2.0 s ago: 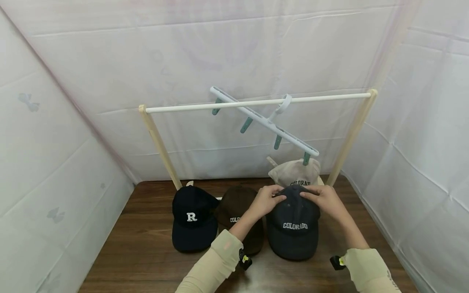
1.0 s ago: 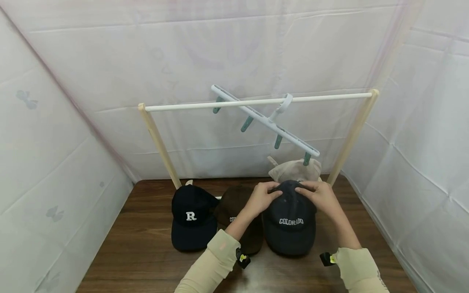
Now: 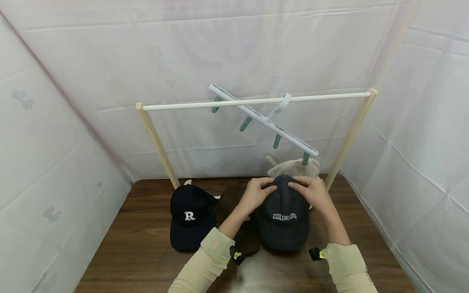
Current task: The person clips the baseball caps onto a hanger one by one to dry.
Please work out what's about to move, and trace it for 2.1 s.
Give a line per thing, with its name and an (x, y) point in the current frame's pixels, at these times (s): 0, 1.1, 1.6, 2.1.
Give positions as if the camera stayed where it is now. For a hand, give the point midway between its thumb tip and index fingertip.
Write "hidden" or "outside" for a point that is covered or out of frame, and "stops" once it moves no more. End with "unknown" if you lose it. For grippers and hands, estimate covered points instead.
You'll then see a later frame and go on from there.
dark gray Colorado baseball cap: (284, 213) (278, 206) (276, 205) (273, 204)
left hand: (273, 184) (267, 177) (264, 176) (263, 175)
right hand: (283, 182) (278, 176) (275, 174) (273, 173)

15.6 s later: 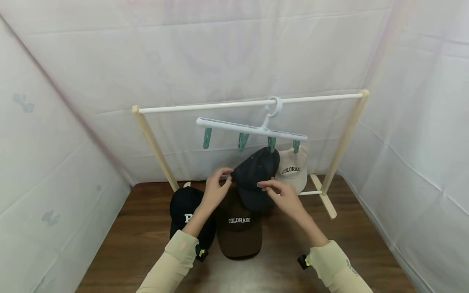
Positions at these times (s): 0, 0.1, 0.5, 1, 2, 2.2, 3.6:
left hand: (226, 174) (225, 178) (222, 189) (223, 198) (219, 203) (217, 201) (206, 203)
right hand: (257, 188) (256, 191) (245, 205) (238, 215) (227, 214) (224, 212) (216, 210)

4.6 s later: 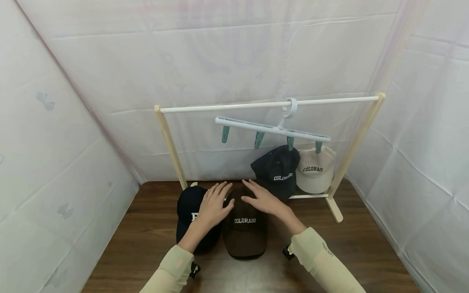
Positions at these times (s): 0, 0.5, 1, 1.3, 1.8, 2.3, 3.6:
left hand: (227, 192) (232, 191) (234, 190) (234, 190) (235, 189) (237, 191) (239, 195)
right hand: (237, 189) (243, 186) (241, 187) (241, 188) (242, 189) (242, 192) (245, 199)

